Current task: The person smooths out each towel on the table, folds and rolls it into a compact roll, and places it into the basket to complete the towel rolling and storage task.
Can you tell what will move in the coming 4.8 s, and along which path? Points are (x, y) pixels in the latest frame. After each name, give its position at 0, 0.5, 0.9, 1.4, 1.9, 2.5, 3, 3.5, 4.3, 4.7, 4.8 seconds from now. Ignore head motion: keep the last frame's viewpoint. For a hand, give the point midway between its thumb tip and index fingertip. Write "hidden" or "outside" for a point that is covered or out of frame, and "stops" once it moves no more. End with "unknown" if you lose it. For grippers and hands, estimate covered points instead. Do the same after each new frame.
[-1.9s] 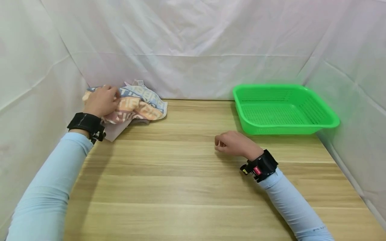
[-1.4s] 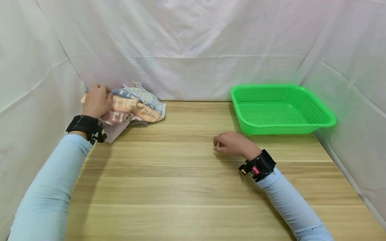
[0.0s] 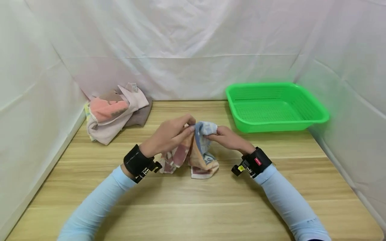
striped RABBIT-print towel: (193, 150) (190, 151) (195, 155) (198, 158) (202, 156) (194, 150) (193, 150) (196, 149) (198, 156) stops
left hand: (193, 126) (184, 137) (192, 151) (200, 153) (183, 142) (168, 134) (161, 135) (156, 143) (140, 157) (153, 149) (158, 149)
right hand: (204, 134) (209, 131) (206, 133) (206, 134) (215, 130) (222, 122) (225, 151) (235, 154) (254, 163) (247, 156) (243, 157)

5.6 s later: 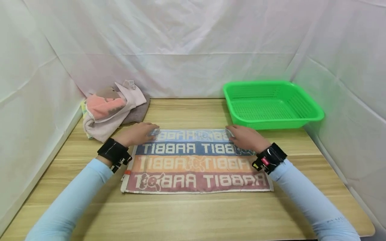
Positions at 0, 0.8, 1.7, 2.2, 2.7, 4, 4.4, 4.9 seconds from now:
striped RABBIT-print towel: (195, 161) (192, 166) (191, 149) (194, 151) (194, 151) (205, 151) (230, 147) (217, 146)
left hand: (157, 134) (142, 138) (129, 137) (129, 159) (133, 162) (149, 153) (168, 153) (173, 153)
right hand: (228, 133) (237, 139) (255, 135) (252, 164) (251, 166) (267, 138) (292, 127) (238, 110)

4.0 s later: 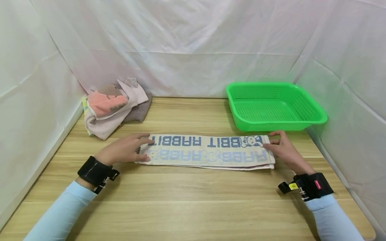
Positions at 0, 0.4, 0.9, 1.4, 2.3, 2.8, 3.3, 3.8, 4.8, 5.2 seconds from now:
striped RABBIT-print towel: (206, 151) (232, 148) (219, 146) (194, 150) (194, 154) (193, 152) (195, 141) (195, 136) stops
left hand: (150, 151) (169, 152) (174, 153) (173, 152) (169, 153) (167, 152) (180, 138) (189, 158) (189, 150) (189, 155)
right hand: (269, 140) (295, 130) (241, 111) (179, 128) (174, 144) (200, 146) (204, 140) (201, 152) stops

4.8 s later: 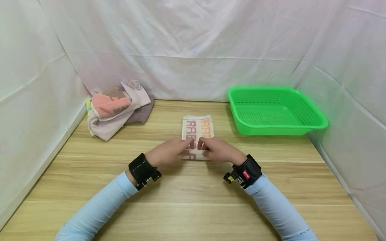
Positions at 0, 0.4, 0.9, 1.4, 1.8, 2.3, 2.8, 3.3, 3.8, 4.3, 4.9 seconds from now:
striped RABBIT-print towel: (198, 137) (198, 136) (197, 136) (196, 137) (197, 138) (196, 138) (197, 141) (196, 142) (198, 145) stops

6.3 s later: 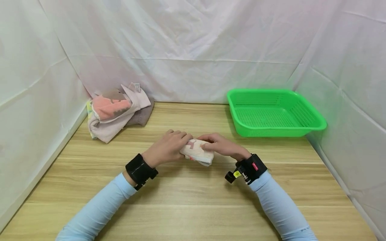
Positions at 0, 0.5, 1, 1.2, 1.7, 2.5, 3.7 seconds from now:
striped RABBIT-print towel: (197, 152) (203, 153) (203, 155) (202, 152) (237, 104) (239, 111) hidden
left hand: (190, 149) (194, 140) (194, 140) (193, 141) (192, 132) (193, 137) unknown
right hand: (198, 145) (198, 149) (196, 152) (196, 147) (235, 103) (240, 115) unknown

